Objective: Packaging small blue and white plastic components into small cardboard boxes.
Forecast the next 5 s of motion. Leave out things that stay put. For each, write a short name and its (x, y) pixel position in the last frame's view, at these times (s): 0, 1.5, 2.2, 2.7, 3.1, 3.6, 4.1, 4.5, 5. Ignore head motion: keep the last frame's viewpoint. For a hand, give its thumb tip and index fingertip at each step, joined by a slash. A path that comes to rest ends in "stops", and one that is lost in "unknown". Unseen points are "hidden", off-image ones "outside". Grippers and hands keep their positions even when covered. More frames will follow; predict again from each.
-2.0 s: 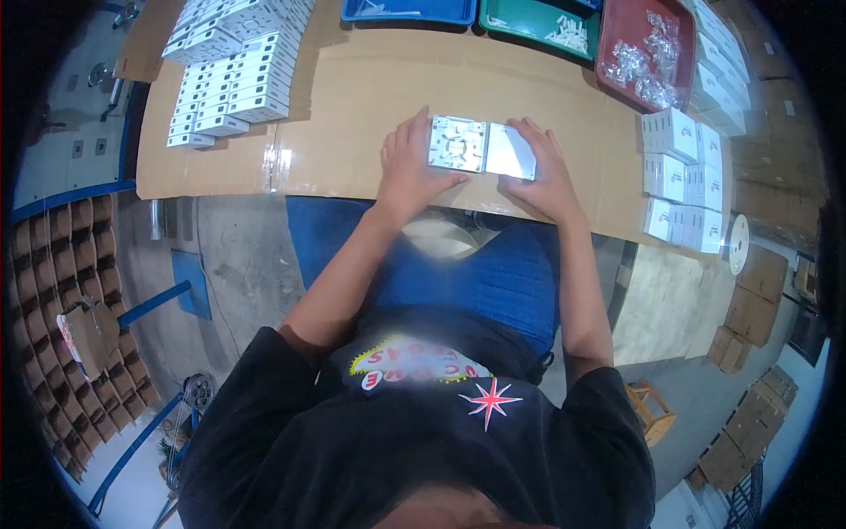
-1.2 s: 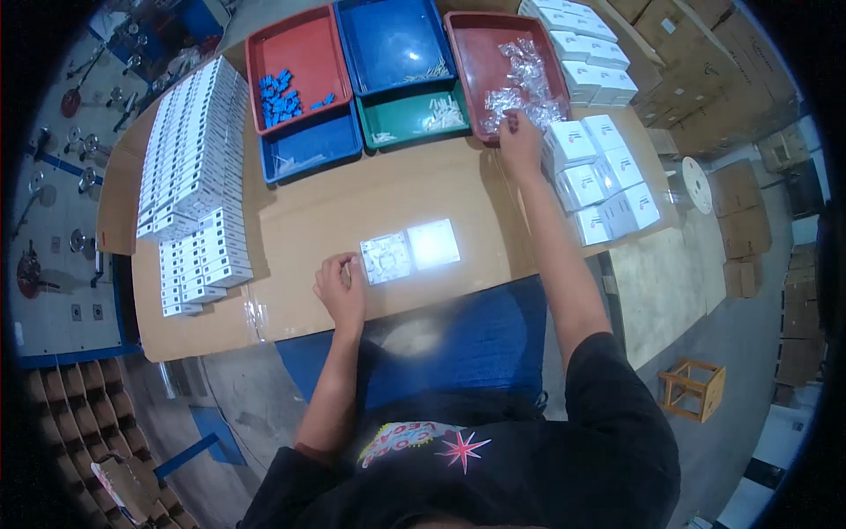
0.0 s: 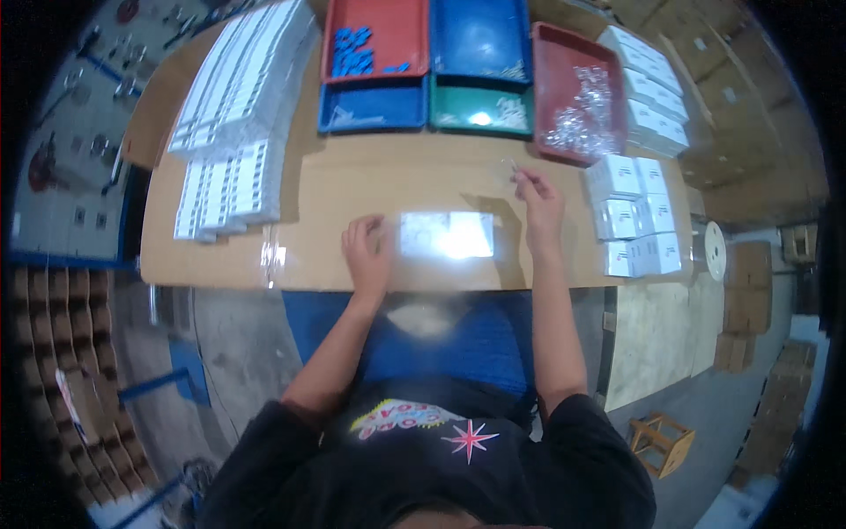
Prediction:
clear plastic component: (509, 171) (430, 249) (436, 244) (390, 234) (396, 239) (400, 235) (405, 229) stops
small white plastic pin: hidden hidden hidden hidden hidden (453, 110) (443, 211) (423, 222) (412, 229)
left hand: (389, 230)/(382, 222) (426, 240)/(427, 238) (425, 242)/(427, 242) (386, 225)/(391, 234) (385, 226)/(389, 236) (387, 228)/(391, 236) (398, 223)/(402, 226) (407, 227)/(408, 221) (405, 229)/(407, 221)
right hand: (522, 175)/(518, 172) (436, 252)/(436, 247) (441, 247)/(446, 245) (469, 138)/(471, 134) (451, 111)/(451, 106) (457, 107)/(457, 103) (443, 207)/(446, 204) (425, 221)/(430, 218) (412, 237)/(414, 229)

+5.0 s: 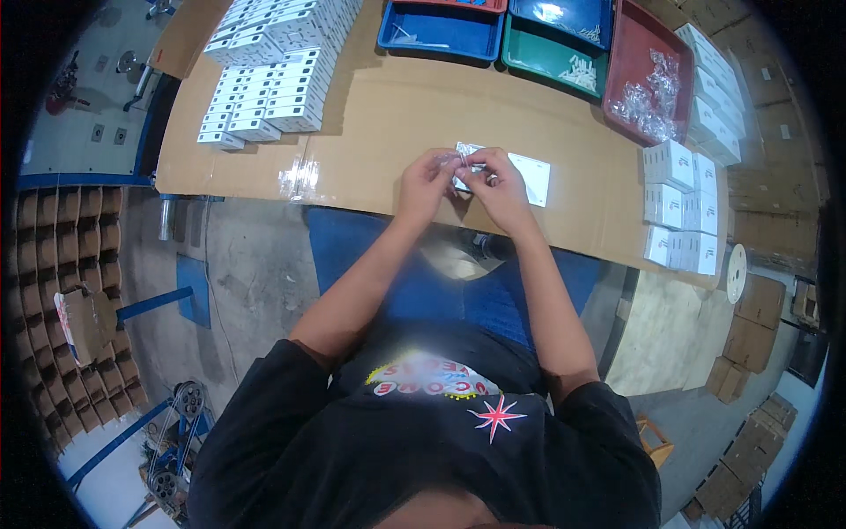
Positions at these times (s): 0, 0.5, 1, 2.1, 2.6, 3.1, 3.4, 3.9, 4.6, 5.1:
small white plastic pin: hidden hidden hidden (527, 62) (512, 157) (486, 162) (477, 164) (468, 164) (460, 165) hidden
right hand: (463, 171)/(466, 164) (471, 174)/(471, 167) (522, 106)/(522, 104) (522, 64)/(524, 61) (504, 161)/(507, 151) (490, 165)/(492, 160) (483, 165)/(485, 161) (474, 164)/(479, 160) (463, 177)/(466, 167) (485, 153)/(490, 151)

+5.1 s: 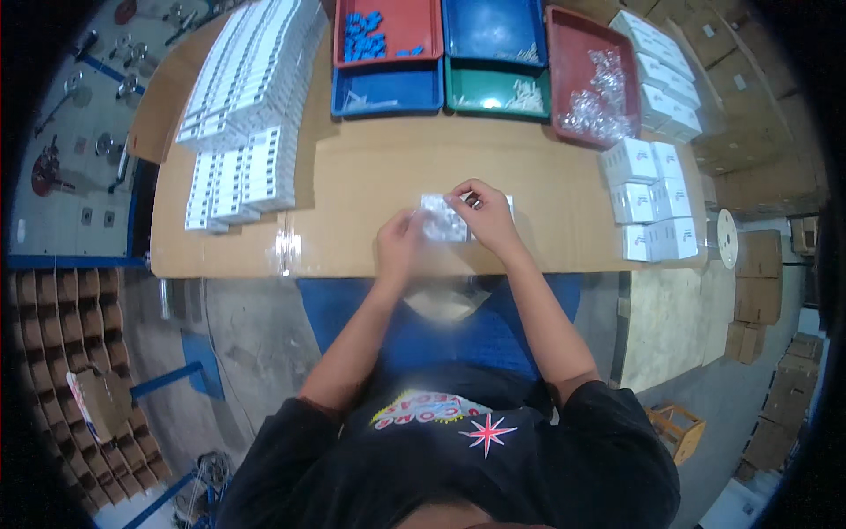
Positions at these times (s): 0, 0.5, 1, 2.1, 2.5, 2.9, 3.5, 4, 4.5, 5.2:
tiny metal spring: hidden hidden (505, 55) (448, 209) (443, 209) (436, 209) (426, 214) (434, 215) hidden hidden
right hand: (448, 200)/(453, 196) (515, 54)/(516, 50) (506, 55)/(509, 54) (455, 208)/(458, 204) (450, 210)/(454, 208) (443, 209)/(447, 206) (431, 221)/(434, 214) (439, 218)/(443, 216) (499, 106)/(498, 107) (506, 54)/(503, 53)

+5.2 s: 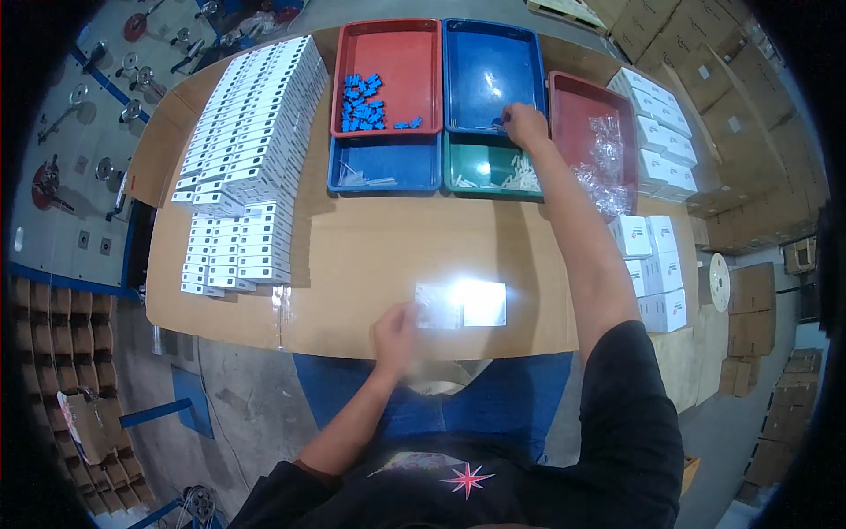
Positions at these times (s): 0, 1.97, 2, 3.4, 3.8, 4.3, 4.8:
clear plastic component: (419, 309) (425, 301) (425, 302) (428, 301) (435, 302) stops
tiny metal spring: (502, 123) (428, 296) (428, 296) hidden hidden hidden hidden
left hand: (410, 307)/(416, 307) (415, 298)/(427, 296) (415, 298)/(427, 295) (422, 298)/(425, 294) (428, 301)/(431, 298) stops
right hand: (506, 122)/(504, 120) (431, 297)/(435, 293) (430, 298)/(434, 294) (433, 207)/(434, 200) (401, 169)/(400, 167) stops

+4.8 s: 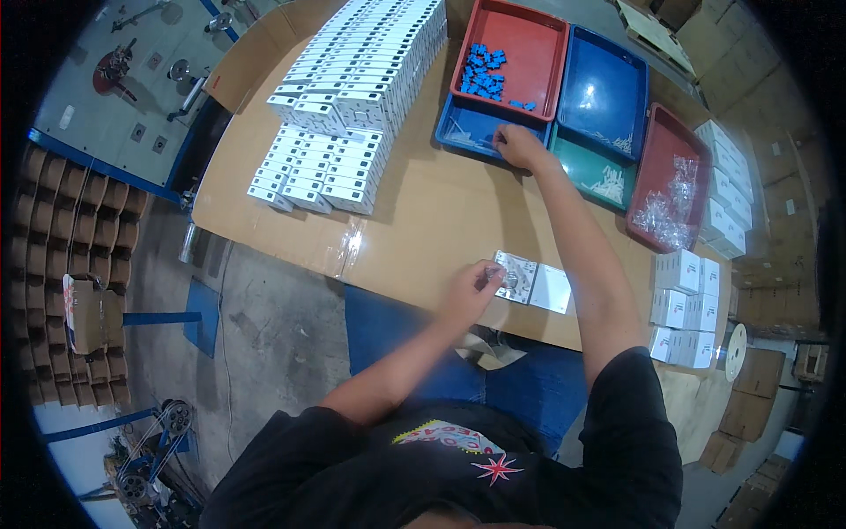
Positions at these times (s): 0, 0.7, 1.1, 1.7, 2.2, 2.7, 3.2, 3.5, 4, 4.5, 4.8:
thin white plastic rod: (496, 142) (542, 262) (528, 270) (512, 270) (508, 270) (499, 266) (501, 271) (503, 269) (500, 272) (504, 271) (507, 268)
right hand: (495, 143)/(497, 141) (540, 261)/(539, 258) (531, 273)/(529, 271) (522, 274)/(521, 268) (517, 276)/(520, 273) (504, 280)/(508, 272) (507, 282)/(509, 279) (510, 279)/(511, 274) (504, 283)/(505, 279) (508, 275)/(506, 269) (525, 270)/(519, 264)

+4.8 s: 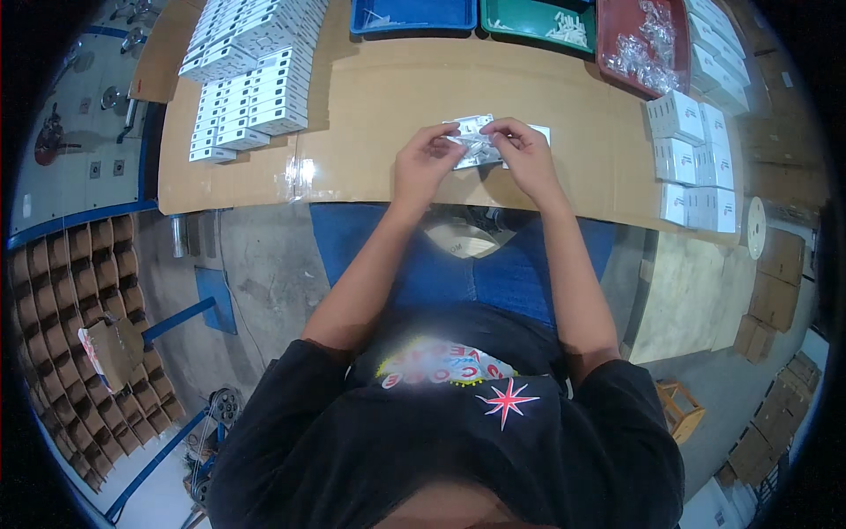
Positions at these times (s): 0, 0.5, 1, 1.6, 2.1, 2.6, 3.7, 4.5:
small blue plastic component: hidden hidden hidden hidden hidden hidden outside (473, 22)
left hand: (463, 147)/(458, 126) (461, 152)/(460, 142) (464, 152)/(460, 145) (462, 150)/(456, 142) (461, 149)/(456, 143) (461, 150)/(439, 126) (474, 177)/(446, 128) (472, 174)/(444, 124)
right hand: (491, 136)/(482, 131) (487, 148)/(483, 137) (483, 147)/(485, 142) (487, 144)/(491, 142) (489, 143)/(494, 139) (492, 139)/(498, 136) outside (483, 36)/(484, 24)

